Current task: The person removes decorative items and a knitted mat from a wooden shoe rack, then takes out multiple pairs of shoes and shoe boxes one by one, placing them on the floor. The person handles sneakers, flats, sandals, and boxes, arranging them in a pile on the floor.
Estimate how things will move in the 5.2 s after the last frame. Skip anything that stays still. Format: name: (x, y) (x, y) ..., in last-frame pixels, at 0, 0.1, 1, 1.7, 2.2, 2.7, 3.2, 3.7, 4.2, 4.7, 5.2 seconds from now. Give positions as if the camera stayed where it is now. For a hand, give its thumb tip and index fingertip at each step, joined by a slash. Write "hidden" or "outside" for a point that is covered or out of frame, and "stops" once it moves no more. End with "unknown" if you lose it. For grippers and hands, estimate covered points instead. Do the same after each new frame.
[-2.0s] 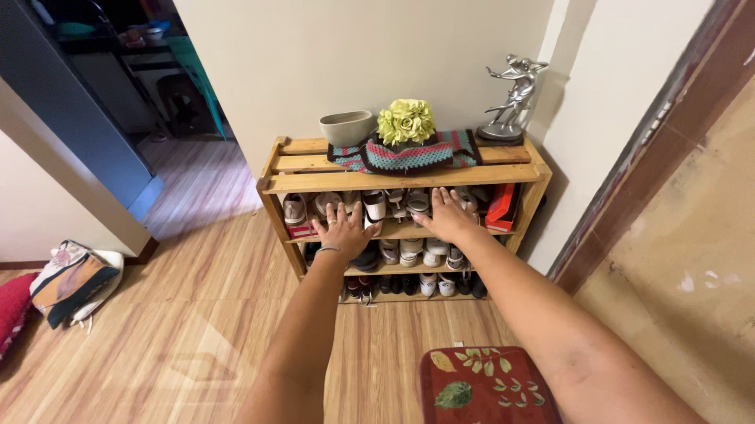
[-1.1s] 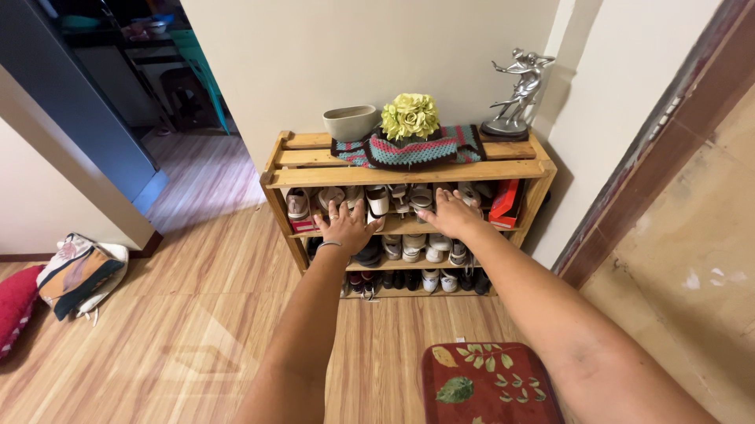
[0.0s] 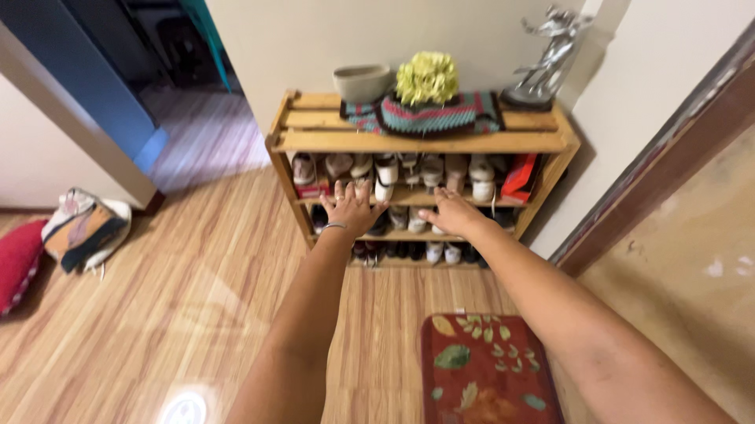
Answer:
oval beige bowl: (362, 81) (362, 81) (362, 81) (362, 81) (366, 73) (361, 94) (308, 124) (235, 273) (138, 416) outside outside
wide paintbrush with blue and yellow handle: hidden hidden (441, 407) (434, 93) (439, 61) (417, 54) (375, 105) (289, 231) (209, 331) (175, 408) outside
left hand: (387, 202)/(366, 179) (386, 213)/(367, 191) (385, 214)/(367, 191) (414, 126)/(404, 83) (379, 93)/(368, 79) (355, 111)/(356, 112) (300, 155)/(303, 154) (243, 299)/(243, 303) outside outside outside
right hand: (419, 211)/(437, 184) (419, 258)/(427, 240) (421, 377)/(417, 369) (475, 60)/(473, 60) (442, 28)/(442, 32) (422, 23)/(421, 29) (341, 92)/(341, 96) (257, 250)/(266, 248) (163, 368)/(178, 360) outside outside

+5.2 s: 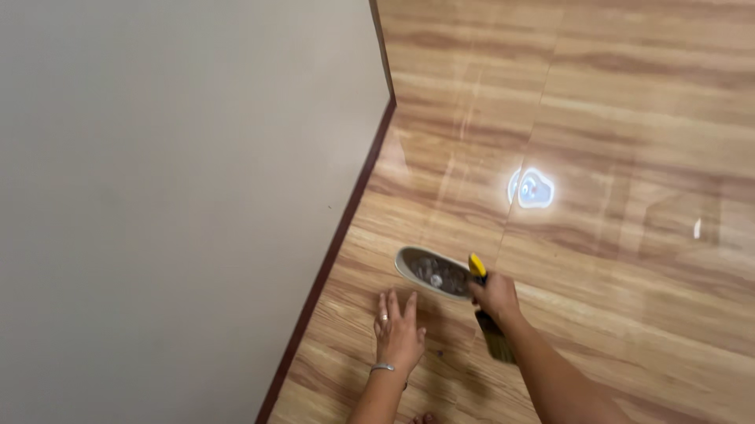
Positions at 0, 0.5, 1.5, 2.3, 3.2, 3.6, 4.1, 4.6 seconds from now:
oval beige bowl: (434, 273) (420, 228) (417, 232) hidden hidden hidden hidden hidden
wide paintbrush with blue and yellow handle: (491, 316) (467, 267) (487, 263) outside hidden hidden hidden hidden
left hand: (421, 332)/(411, 295) (411, 277)/(408, 246) (422, 297)/(421, 263) outside unknown
right hand: (471, 284)/(474, 286) (453, 240)/(456, 238) (489, 264)/(494, 263) outside unknown

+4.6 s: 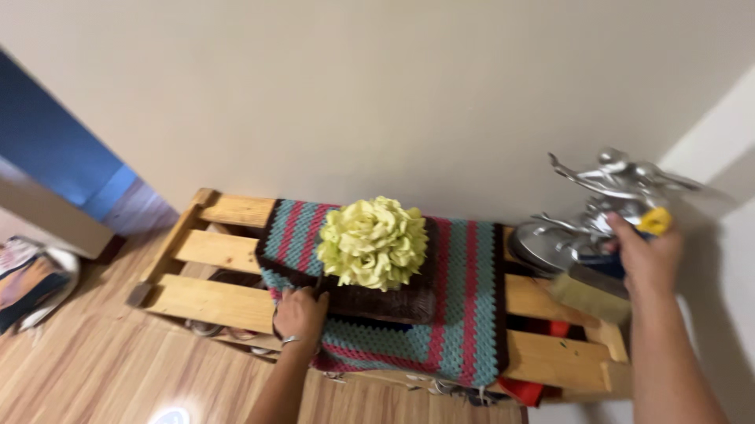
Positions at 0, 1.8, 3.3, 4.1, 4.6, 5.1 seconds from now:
wide paintbrush with blue and yellow handle: (606, 271) (541, 245) (489, 263) outside outside outside
wicker tray with yellow-green flowers: (374, 253) (355, 223) (333, 274) outside outside hidden
silver dancing figurine: (602, 212) (511, 178) (451, 217) (100, 415) outside outside
left hand: (326, 295)/(312, 295) (296, 272)/(298, 266) (276, 289)/(269, 291) outside outside outside
right hand: (614, 218)/(635, 209) (555, 220)/(555, 167) (479, 201)/(484, 203) (122, 369)/(124, 350) outside outside

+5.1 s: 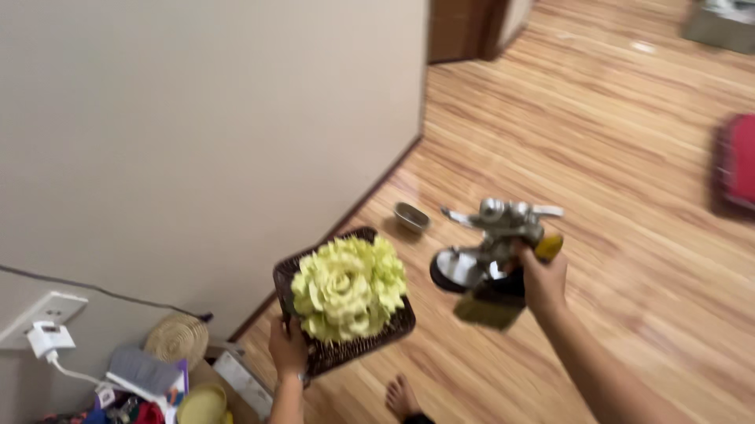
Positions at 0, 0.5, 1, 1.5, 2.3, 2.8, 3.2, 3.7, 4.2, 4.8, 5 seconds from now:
wide paintbrush with blue and yellow handle: (501, 290) (444, 268) (404, 218) (397, 214) (415, 236) (506, 307) outside outside outside outside outside
wicker tray with yellow-green flowers: (347, 296) (355, 286) (352, 249) (349, 241) (351, 230) stops
silver dancing figurine: (492, 247) (441, 235) (409, 192) (401, 195) (389, 218) stops
left hand: (295, 317)/(293, 316) (312, 310)/(311, 310) (318, 271)/(313, 277) (318, 260)/(310, 265) (359, 257)/(348, 253) (434, 272)/(434, 271) (539, 371)/(536, 368) outside outside outside outside
right hand: (517, 242)/(517, 245) (450, 231)/(454, 230) (408, 189)/(415, 187) (403, 191)/(408, 190) (430, 206)/(438, 213) (529, 302)/(522, 318) outside unknown

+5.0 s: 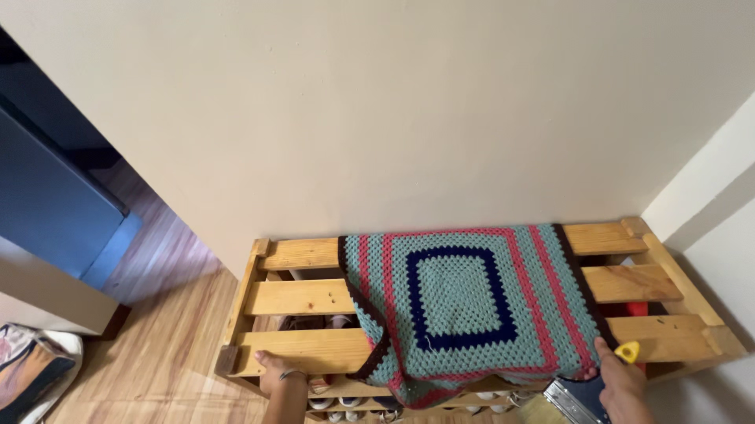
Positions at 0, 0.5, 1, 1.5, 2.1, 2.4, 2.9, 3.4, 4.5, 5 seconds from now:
wide paintbrush with blue and yellow handle: (580, 397) (583, 406) (573, 297) (327, 126) outside outside outside outside outside outside
teal and pink knitted mat: (461, 303) (463, 312) (452, 296) (300, 297) outside outside outside outside outside outside
left hand: (255, 353)/(282, 368) (250, 359)/(275, 374) (373, 330)/(320, 322) (288, 356)/(285, 336) outside outside outside outside outside outside
right hand: (597, 337)/(603, 346) (598, 352)/(599, 361) (560, 255)/(584, 265) (178, 317)/(154, 270) outside outside outside outside outside outside

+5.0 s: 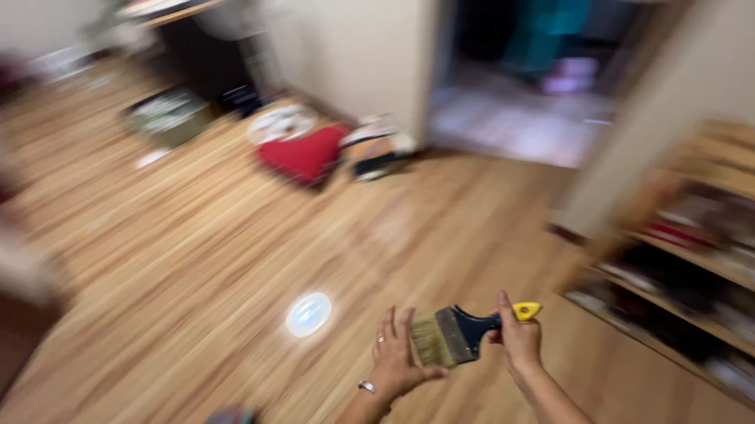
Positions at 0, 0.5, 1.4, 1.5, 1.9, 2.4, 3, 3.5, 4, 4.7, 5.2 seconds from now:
wide paintbrush with blue and yellow handle: (465, 331) outside (752, 219) outside (747, 223) (747, 223) hidden hidden hidden hidden hidden
dusty pink sneaker: hidden (671, 247) (671, 247) (671, 247) (686, 243) (702, 243) (638, 378) outside (364, 393) (297, 374) (297, 374)
dusty pink sneaker: hidden outside hidden hidden hidden (733, 270) (673, 362) outside (379, 363) (318, 367) (318, 367)
left hand: (446, 376)/(408, 309) outside outside outside (694, 265)/(683, 234) (683, 268)/(679, 268) (623, 397)/(611, 393) outside outside (368, 417)/(359, 408) (455, 330)/(450, 319)
right hand: (502, 296)/(496, 318) outside outside outside (705, 280)/(695, 283) (708, 303)/(712, 307) (638, 389)/(609, 366) outside (388, 408)/(377, 395) (389, 402)/(386, 395) (534, 326)/(532, 325)

